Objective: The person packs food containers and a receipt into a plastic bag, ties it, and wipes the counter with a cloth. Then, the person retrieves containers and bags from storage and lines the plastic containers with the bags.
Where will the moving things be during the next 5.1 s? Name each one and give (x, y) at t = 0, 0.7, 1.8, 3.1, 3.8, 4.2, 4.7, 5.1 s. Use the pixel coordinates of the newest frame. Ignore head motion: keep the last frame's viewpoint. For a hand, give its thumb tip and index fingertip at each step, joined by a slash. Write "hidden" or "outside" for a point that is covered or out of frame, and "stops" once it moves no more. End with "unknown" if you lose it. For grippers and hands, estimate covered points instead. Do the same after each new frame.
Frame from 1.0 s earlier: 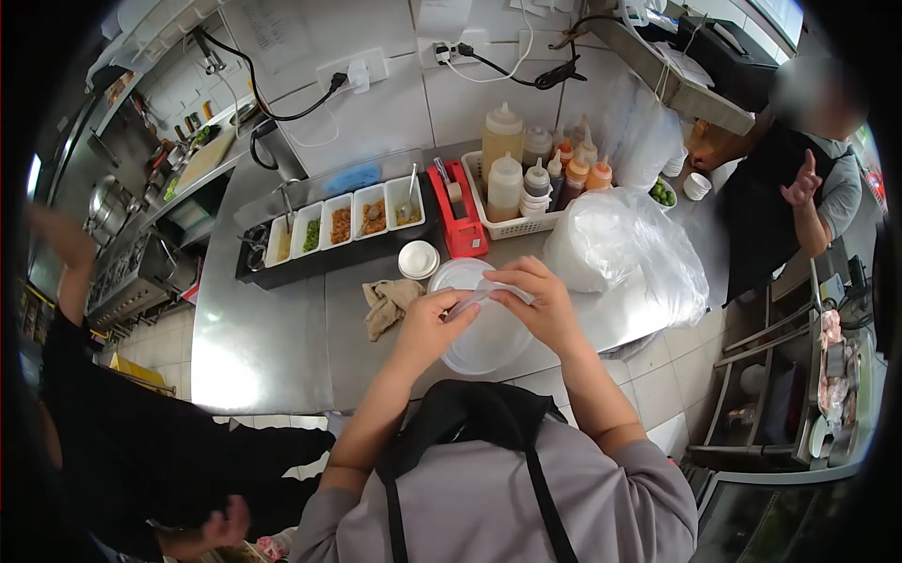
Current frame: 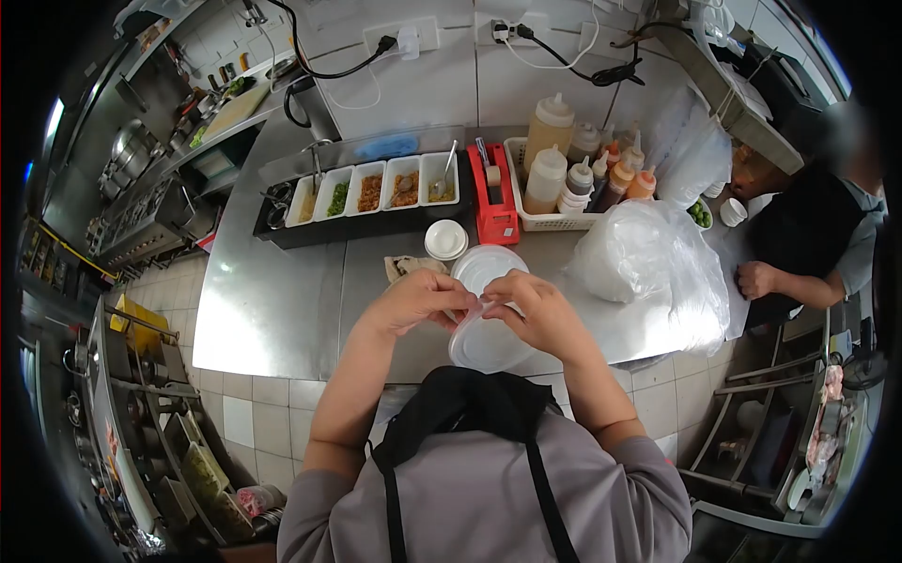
translucent round plastic lids: (492, 335) (474, 338) (401, 338) hidden hidden hidden hidden hidden
translucent round plastic lids: (489, 269) (489, 269) (489, 269) (489, 269) (487, 297) (474, 318) (465, 322) (464, 321)
left hand: (470, 296)/(474, 304) (453, 310)/(454, 307) (353, 283)/(363, 288) (284, 312)/(286, 301) (454, 308)/(448, 290) (434, 273)/(439, 275) (429, 292)/(433, 290) (430, 296)/(431, 291)
right hand: (490, 315)/(492, 291) (465, 312)/(465, 293) (415, 284)/(416, 282) unknown

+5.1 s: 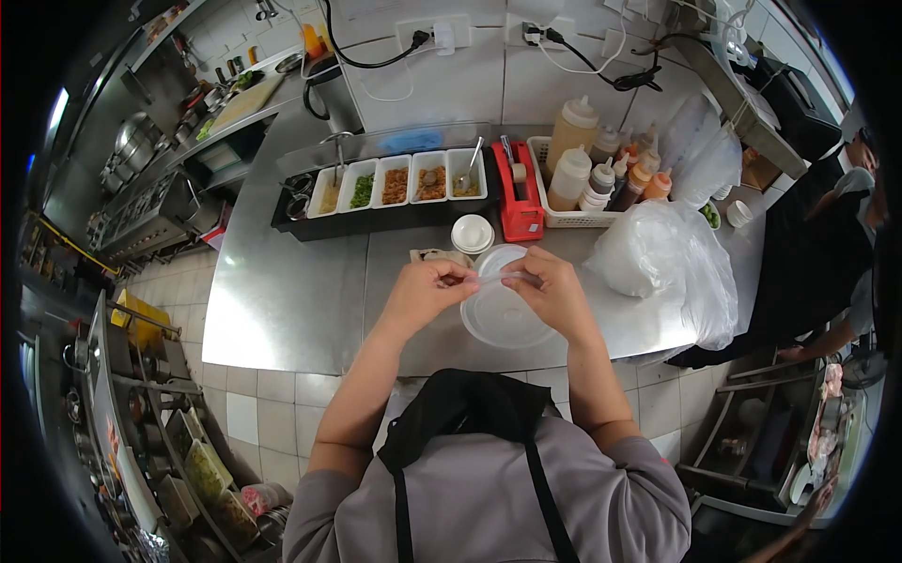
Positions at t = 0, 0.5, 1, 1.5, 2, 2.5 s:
translucent round plastic lids: (507, 310) (512, 319) (505, 326) (466, 321) (431, 310) hidden
left hand: (472, 286)/(471, 281) (469, 289)/(472, 287) (468, 301)/(470, 300) (423, 285)/(426, 286) (419, 292)/(400, 261) (226, 359)/(184, 316)
right hand: (510, 284)/(509, 271) (516, 289)/(512, 275) (507, 295)/(504, 279) (504, 311)/(516, 310) (433, 225)/(444, 221) unknown

